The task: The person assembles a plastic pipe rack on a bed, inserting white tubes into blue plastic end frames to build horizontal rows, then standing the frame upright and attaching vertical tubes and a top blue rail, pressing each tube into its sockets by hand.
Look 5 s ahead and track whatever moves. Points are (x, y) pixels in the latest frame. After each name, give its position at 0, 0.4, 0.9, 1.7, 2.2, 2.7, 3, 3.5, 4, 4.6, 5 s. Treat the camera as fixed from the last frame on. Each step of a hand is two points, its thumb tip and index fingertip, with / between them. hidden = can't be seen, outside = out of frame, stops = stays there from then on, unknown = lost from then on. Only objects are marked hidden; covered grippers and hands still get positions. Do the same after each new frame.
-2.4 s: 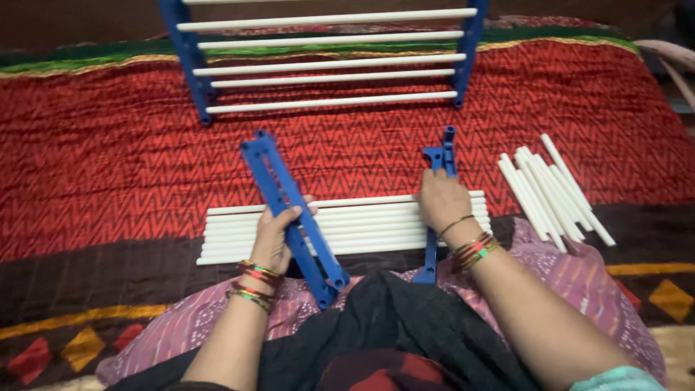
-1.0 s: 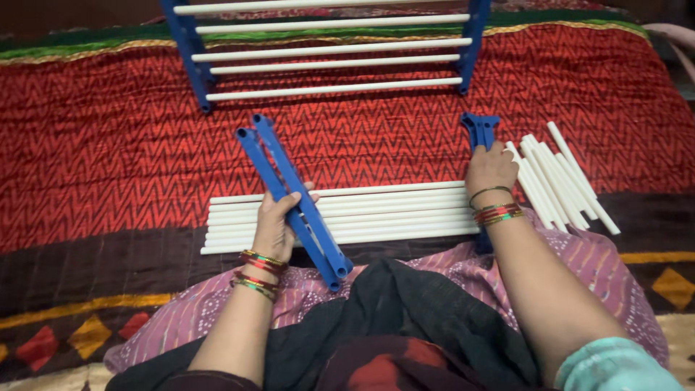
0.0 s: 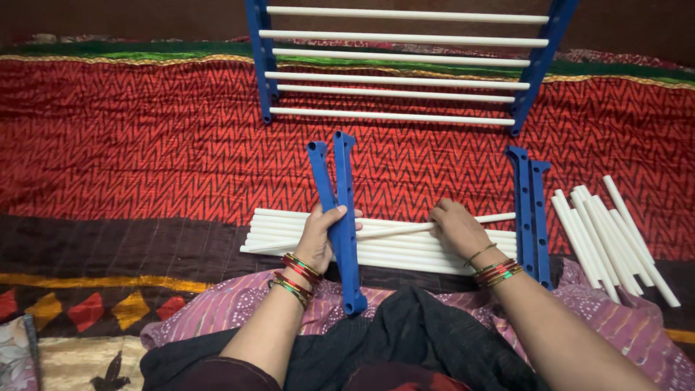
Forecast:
blue plastic end rail: (345, 223) (317, 202) (326, 213) (305, 219) (290, 217) (297, 220) (297, 219) (297, 227) (297, 226) (305, 231) (309, 234)
blue plastic end rail: (329, 212) (305, 211) (311, 217) (371, 233) stops
long white tube: (380, 232) (376, 194) (425, 117) (493, 84) (508, 147) (494, 152) (498, 152) (508, 164) (512, 175) (508, 178) (513, 187)
left hand: (342, 207)/(345, 203) (308, 189)/(319, 183) (315, 197)/(315, 187) (292, 188)/(305, 186) (282, 174)/(292, 178) (287, 173)/(306, 193) (293, 176)/(305, 182) (304, 184)/(311, 171) (304, 183)/(311, 171) (317, 189)/(326, 186) (324, 192)/(333, 189)
right hand: (432, 231)/(432, 221) (443, 205)/(440, 200) (476, 177)/(476, 168) (545, 148)/(550, 144) (549, 155)/(537, 153) (529, 158)/(517, 156) (533, 158)/(522, 158) (530, 170)/(520, 165) (500, 185)/(504, 169) (502, 181)/(508, 174) (506, 189)/(506, 184)

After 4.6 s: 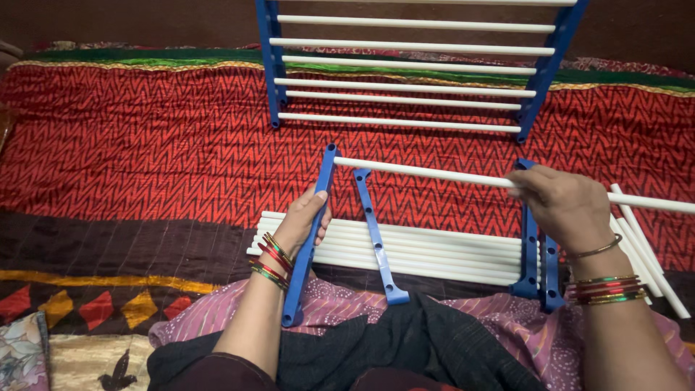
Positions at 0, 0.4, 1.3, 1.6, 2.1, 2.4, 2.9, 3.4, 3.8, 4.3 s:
blue plastic end rail: (311, 235) (315, 238) (293, 216) (293, 216) (293, 210) (315, 210) (332, 204) (319, 209) (290, 201) (291, 251)
blue plastic end rail: (377, 238) (377, 238) (376, 223) (387, 224) (503, 174) (514, 188) (518, 198) stops
long white tube: (513, 185) (518, 194) (418, 76) (420, 77) (375, 67) (402, 58) (405, 81) (413, 77) (360, 63) (399, 33)
long white tube: hidden hidden (403, 227) (403, 227) (403, 227) (403, 227) (403, 227) (386, 224) (377, 213) (563, 262)
left hand: (323, 194)/(332, 190) (330, 196)/(339, 193) (276, 175)/(295, 193) (276, 175)/(295, 193) (269, 170)/(292, 185) (290, 167)/(309, 179) (311, 163)/(326, 157) (298, 167)/(323, 189) (266, 161)/(298, 186) (265, 200)/(293, 183)
right hand: (507, 188)/(513, 181) (511, 196)/(511, 190) (379, 288)/(384, 254) (403, 257)/(400, 234) (530, 200)/(525, 191) (547, 217)/(553, 215) (436, 239)/(428, 227) (421, 235)/(422, 223) (419, 215)/(403, 206) (558, 267)/(559, 247)

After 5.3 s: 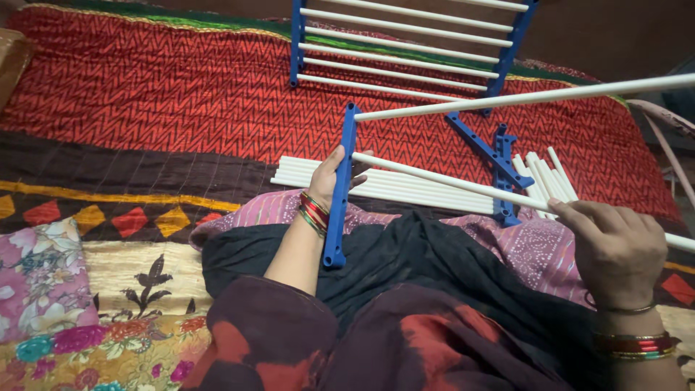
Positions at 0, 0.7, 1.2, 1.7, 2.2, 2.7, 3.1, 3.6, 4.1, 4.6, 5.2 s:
blue plastic end rail: (342, 185) (341, 181) (342, 186) (341, 186) (344, 187) (342, 186) (336, 184) (322, 177) (306, 162) (307, 158) (307, 148)
long white tube: (521, 99) (518, 103) (523, 108) (526, 111) (536, 126) (530, 114) (536, 96) (484, 54) (380, 42) (383, 42) (355, 40)
long white tube: (521, 200) (511, 182) (515, 164) (518, 166) (520, 182) (516, 175) (523, 151) (526, 86) (420, 78) (423, 80) (399, 79)
long white tube: (396, 174) (396, 174) (396, 174) (396, 174) (396, 174) (396, 174) (396, 174) (396, 174) (396, 174) (396, 174) (383, 154)
left hand: (339, 146)/(356, 150) (341, 145)/(353, 147) (345, 150)/(352, 152) (345, 150)/(354, 149) (351, 151)/(362, 144) (347, 149)/(359, 143) (337, 144)/(348, 139) (319, 135)/(326, 133) (293, 128)/(298, 125) (295, 124)/(300, 123) (296, 112)/(303, 105)
right hand: (573, 215)/(557, 206) (571, 198)/(562, 185) (578, 184)/(558, 159) (569, 182)/(546, 158) (525, 195)/(506, 166) (528, 185)/(508, 171) (504, 160)/(500, 150) (478, 103)/(478, 79) (453, 184)/(454, 179) (423, 183)/(415, 175) (422, 173)/(423, 167)

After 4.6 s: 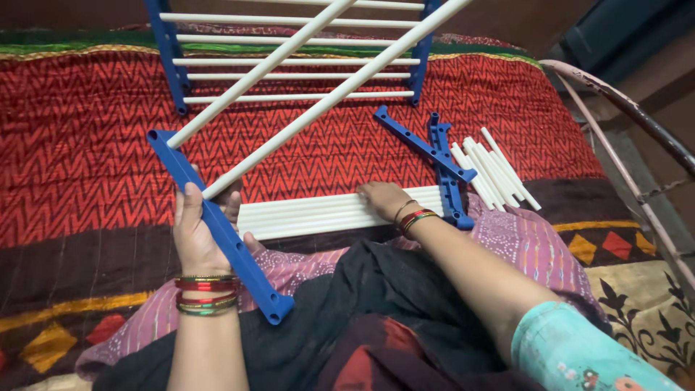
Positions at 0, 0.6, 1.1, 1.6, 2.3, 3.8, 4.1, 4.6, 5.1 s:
blue plastic end rail: (215, 225) (213, 211) (198, 217) (225, 225) (232, 233) (232, 230) (198, 228) (195, 224) (196, 211)
long white tube: (277, 56) (240, 59) (215, 31) (351, 60) (374, 67) (352, 77) (251, 67) (209, 61) (231, 53)
long white tube: (339, 93) (308, 97) (284, 70) (423, 114) (429, 125) (418, 133) (323, 108) (277, 98) (309, 95)
long white tube: (331, 198) (314, 182) (391, 174) (450, 263) (454, 289) (433, 244) (407, 148) (350, 130) (386, 133)
left hand: (185, 188)/(194, 180) (182, 171)/(192, 154) (154, 180)/(161, 161) (200, 184)/(213, 165) (206, 190)/(219, 172) (209, 190)/(220, 170) (167, 191)/(173, 168) (155, 191)/(159, 170) (161, 178)/(165, 156)
right hand: (366, 198)/(355, 191) (362, 187)/(362, 179) (400, 179)/(394, 168) (521, 256)/(519, 238) (530, 270)/(511, 251) (513, 213)/(493, 185) (456, 251)/(436, 251) (370, 211)/(366, 202) (348, 201)/(344, 196)

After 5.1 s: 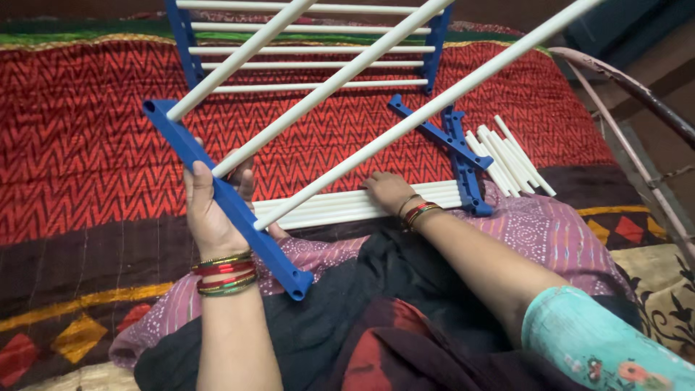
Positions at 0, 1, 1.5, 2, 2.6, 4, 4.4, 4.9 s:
blue plastic end rail: (226, 199) (223, 201) (230, 201) (242, 212) (245, 210) (252, 213) (256, 207) (257, 208)
long white tube: (261, 38) (239, 21) (222, 78) (284, 62) (324, 66) (391, 57) (404, 81) (412, 92)
long white tube: (337, 80) (322, 60) (318, 94) (365, 97) (412, 105) (439, 124) (430, 148) (437, 164)
long white tube: (418, 117) (414, 90) (413, 117) (440, 138) (446, 167) (463, 197) (451, 216) (456, 240)
long white tube: (347, 194) (407, 172) (462, 227) (488, 257) (482, 261) (487, 315) (469, 316) (468, 319)
left hand: (193, 166)/(194, 144) (183, 168)/(186, 144) (197, 168)/(198, 146) (211, 177)/(213, 153) (222, 175)/(228, 157) (234, 177)/(241, 168) (241, 174)/(249, 159) (246, 178)/(255, 163)
right hand: (365, 190)/(361, 185) (388, 182)/(379, 174) (543, 234)/(525, 223) (568, 252)/(537, 244) (575, 267)/(535, 251) (509, 339)/(453, 303) (460, 341)/(410, 297) (446, 335)/(413, 309)

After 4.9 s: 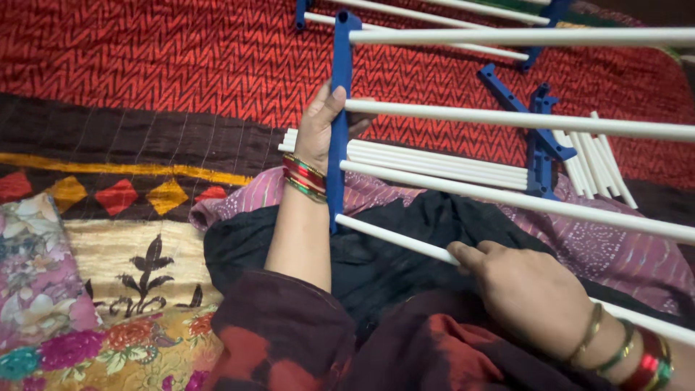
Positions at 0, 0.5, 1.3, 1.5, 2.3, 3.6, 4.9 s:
blue plastic end rail: (339, 123) (337, 133) (334, 128) (333, 132) (326, 135) (364, 131) (352, 170)
long white tube: (527, 37) (583, 16) (540, 19) (590, 7) (524, 32) (562, 99) (557, 131)
long white tube: (527, 119) (572, 92) (537, 97) (585, 85) (515, 96) (540, 157) (548, 180)
long white tube: (521, 200) (563, 162) (533, 171) (573, 158) (522, 154) (538, 219) (557, 234)
long white tube: (510, 275) (562, 241) (532, 241) (572, 231) (511, 208) (518, 272) (542, 288)
left hand: (340, 90)/(349, 81) (337, 90)/(341, 82) (332, 88)/(342, 74) (334, 90)/(341, 75) (330, 93)/(333, 76) (385, 104)/(388, 77) (369, 133)/(374, 119)
right hand: (486, 281)/(458, 251) (491, 250)/(474, 216) (472, 243)/(465, 234) (470, 234)/(465, 212) (559, 166)/(564, 138) (554, 230)/(571, 231) (579, 243)/(588, 226)

